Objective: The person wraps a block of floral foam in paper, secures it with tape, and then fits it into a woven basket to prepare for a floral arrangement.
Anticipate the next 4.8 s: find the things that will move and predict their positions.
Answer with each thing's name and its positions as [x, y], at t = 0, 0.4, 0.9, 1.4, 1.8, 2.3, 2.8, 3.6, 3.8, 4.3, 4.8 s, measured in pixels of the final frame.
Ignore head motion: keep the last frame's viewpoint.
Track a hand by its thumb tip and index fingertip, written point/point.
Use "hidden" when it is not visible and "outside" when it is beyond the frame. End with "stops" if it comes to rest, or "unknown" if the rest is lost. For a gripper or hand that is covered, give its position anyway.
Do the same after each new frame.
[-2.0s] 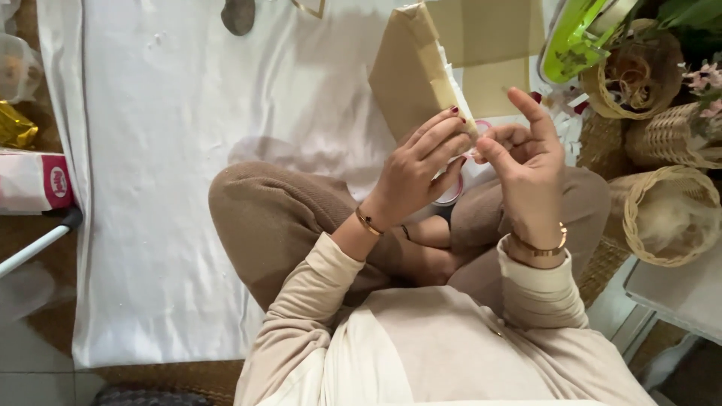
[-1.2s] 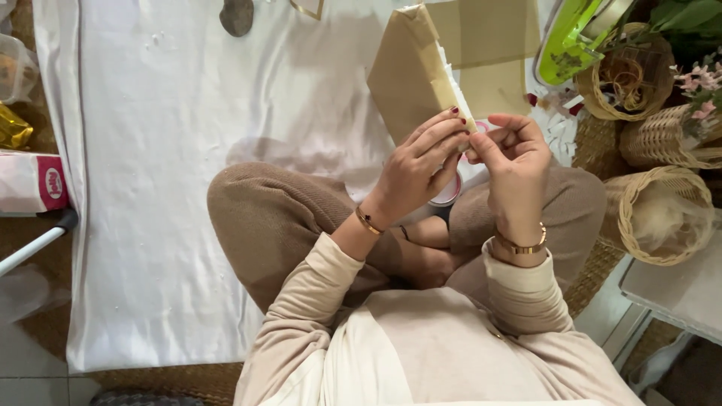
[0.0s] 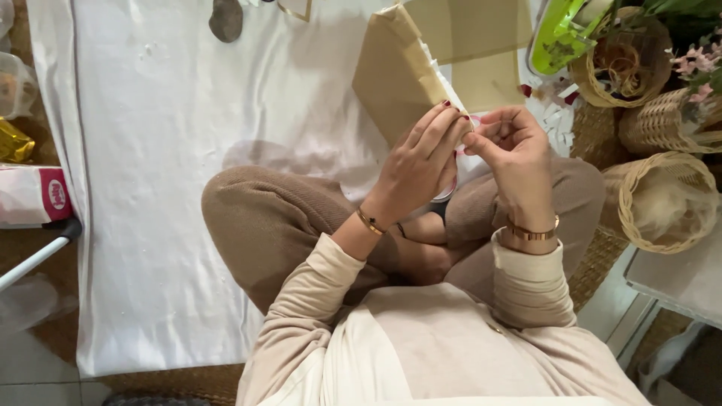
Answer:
paper-wrapped foam block: [402, 73] [403, 74] [401, 74] [417, 87] [487, 51] [431, 63] [440, 41] [425, 87] [439, 112] [287, 60] [313, 53]
thin roll of tape: [443, 187] [443, 187] [443, 187] [443, 187] [443, 187] [443, 187] [443, 187] [443, 187] [443, 187] [434, 182] [457, 157]
left hand: [451, 149]/[466, 118] [461, 140]/[463, 116] [462, 137]/[461, 116] [393, 128]/[383, 86] [353, 101]/[314, 80] [378, 129]/[347, 65] [347, 108]/[319, 61] [332, 127]/[294, 116] [350, 147]/[307, 113] [229, 96]/[203, 103] [240, 94]/[213, 101]
right hand: [465, 134]/[484, 118] [454, 134]/[468, 122] [459, 119]/[461, 110] [455, 125]/[467, 99] [607, 90]/[599, 69] [525, 99]/[518, 101] [562, 92]/[548, 94] [522, 119]/[538, 80] [509, 116]/[586, 32] [441, 178]/[437, 162] [450, 138]/[446, 120]

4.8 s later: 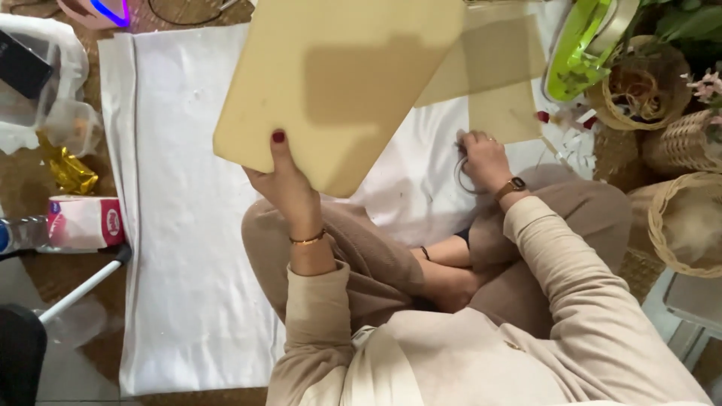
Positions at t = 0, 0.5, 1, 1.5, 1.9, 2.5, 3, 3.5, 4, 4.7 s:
paper-wrapped foam block: [338, 85] [327, 68] [342, 57] [336, 56] [341, 53] [352, 53] [385, 70] [525, 123] [482, 126] [490, 110]
woven basket with high lattice back: hidden hidden hidden hidden hidden hidden hidden hidden outside [127, 122]
thin roll of tape: [474, 175] [513, 140] stops
long strip of tan paper: [487, 59] [487, 59] [487, 59] [487, 59] [487, 59] [484, 41] [522, 5] stops
sheet of tan paper: [504, 108] [504, 108] [504, 108] [504, 108] [504, 108] [511, 95] [496, 37] stops
left hand: [276, 121]/[251, 129] [270, 128]/[245, 128] [292, 119]/[260, 123] [287, 113]/[256, 120] [287, 117]/[260, 126] [297, 118]/[276, 121] [319, 119]/[301, 117] [301, 120]/[298, 113] [114, 73]/[94, 99] [71, 120]/[50, 113]
right hand: [467, 158]/[462, 141] [524, 139]/[534, 134] [431, 88]/[431, 80] [438, 85]/[439, 80] [433, 92]/[434, 90] [460, 121]/[443, 95] [496, 80]/[491, 82] [511, 164]/[538, 134] [488, 163]/[507, 148] [503, 142]/[519, 128]

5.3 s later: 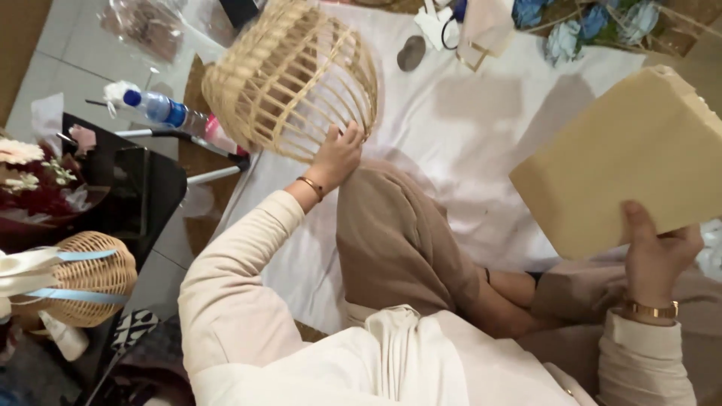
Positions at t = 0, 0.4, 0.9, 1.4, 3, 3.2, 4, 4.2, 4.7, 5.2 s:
paper-wrapped foam block: [626, 160] [623, 161] [614, 158] [621, 156] outside outside [703, 198] [693, 199] [701, 200] outside
woven basket with high lattice back: [293, 81] [281, 88] [276, 74] [304, 108] [574, 101] [528, 129] [493, 130] [489, 132] [503, 125] [503, 125]
left hand: [357, 144]/[358, 135] [346, 145]/[343, 143] [317, 141]/[323, 143] [359, 184]/[361, 182] [476, 123]/[474, 96] [469, 104]/[494, 77] [432, 159]/[430, 164] [434, 159]/[436, 166] [426, 161]/[435, 154] [490, 157]/[491, 156]
right hand: [631, 201]/[661, 190] [630, 200]/[658, 193] [628, 197]/[654, 187] [630, 193]/[654, 186] outside unknown

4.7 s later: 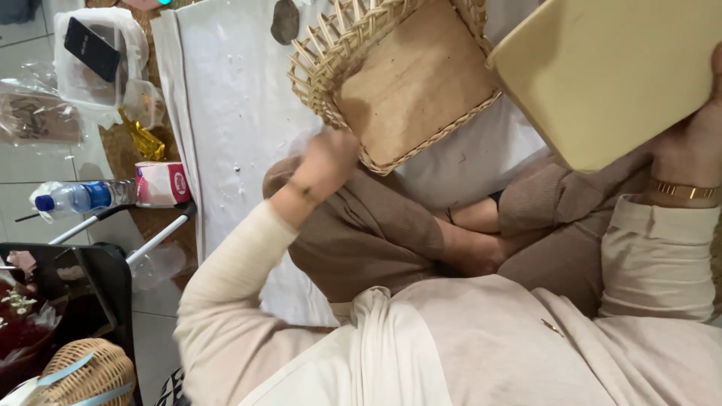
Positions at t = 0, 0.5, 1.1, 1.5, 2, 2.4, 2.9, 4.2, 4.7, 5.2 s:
paper-wrapped foam block: [609, 70] [649, 56] [650, 47] [635, 50] [572, 144] [492, 112] [460, 91] [434, 82] [444, 93] [452, 90]
woven basket with high lattice back: [400, 77] [400, 77] [400, 77] [400, 77] [400, 77] [391, 61] [391, 62] [408, 79] [425, 78] [438, 77]
left hand: [336, 143]/[342, 131] [399, 108]/[400, 106] [449, 22]/[450, 34] [391, 118]/[399, 110] [343, 102]/[293, 28] [351, 49]/outside [392, 66]/[366, 25] [368, 85]/[365, 27] [373, 41]/[390, 10] [381, 51]/[398, 29]
right hand: [720, 48]/[682, 22] outside/[704, 29] outside [701, 47]/[692, 26] [578, 99]/[529, 141] [539, 124]/[548, 85] [508, 77]/[540, 45] [421, 136]/[446, 77] [370, 149]/[359, 85] [375, 161]/[367, 136]

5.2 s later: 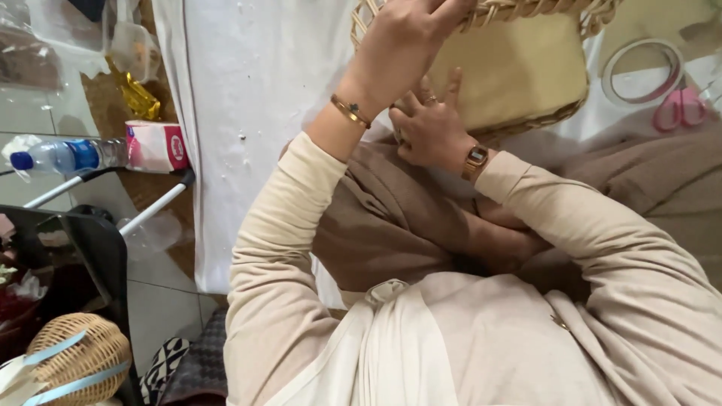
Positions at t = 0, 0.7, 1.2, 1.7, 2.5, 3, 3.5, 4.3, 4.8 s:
paper-wrapped foam block: [502, 73] [516, 62] [517, 55] [509, 59] [481, 80] [496, 80] [473, 78] [473, 76] [433, 99]
woven basket with high lattice back: [487, 56] hidden hidden hidden [487, 53] [487, 50] [477, 62] [472, 61] [441, 68]
right hand: [404, 145]/[399, 117] [408, 118]/[407, 112] [416, 112]/[413, 76] [416, 61]/[424, 30] [450, 38]/outside [412, 77]/[442, 19] [490, 58]/[518, 11] [407, 140]/[404, 130] [461, 77]/outside

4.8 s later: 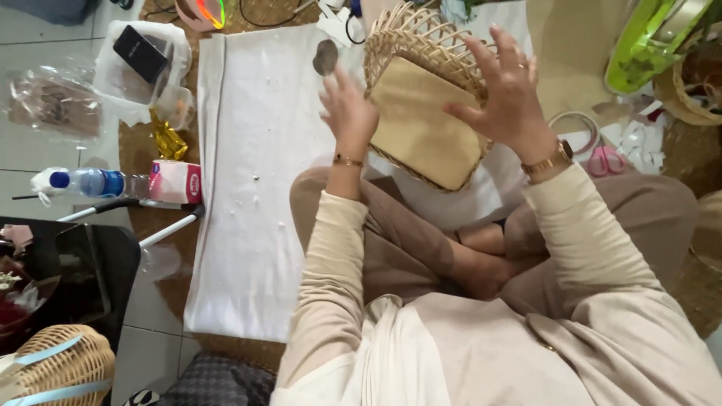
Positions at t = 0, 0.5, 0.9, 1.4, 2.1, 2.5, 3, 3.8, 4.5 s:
paper-wrapped foam block: [426, 122] [423, 112] [424, 115] [436, 101] [443, 108] [440, 89] [464, 129] [455, 89] [437, 86]
woven basket with high lattice back: [431, 99] [429, 92] [433, 92] [446, 77] [464, 80] [446, 80] [467, 96] [451, 76] [430, 72]
left hand: [369, 102]/[339, 59] [417, 128]/[356, 99] [434, 109]/[388, 94] [447, 85]/[416, 75] [447, 93]/[403, 69] [382, 70]/[365, 55] [415, 24]/[399, 5] [376, 68]/[380, 24] [393, 116]/[383, 124]
right hand: [446, 106]/[467, 38] [472, 80]/[436, 41] [381, 44]/[408, 10] [406, 43]/[383, 42] [427, 56]/[391, 50] [452, 3]/outside [558, 48]/[546, 9] [532, 45]/outside [465, 101]/[493, 78]

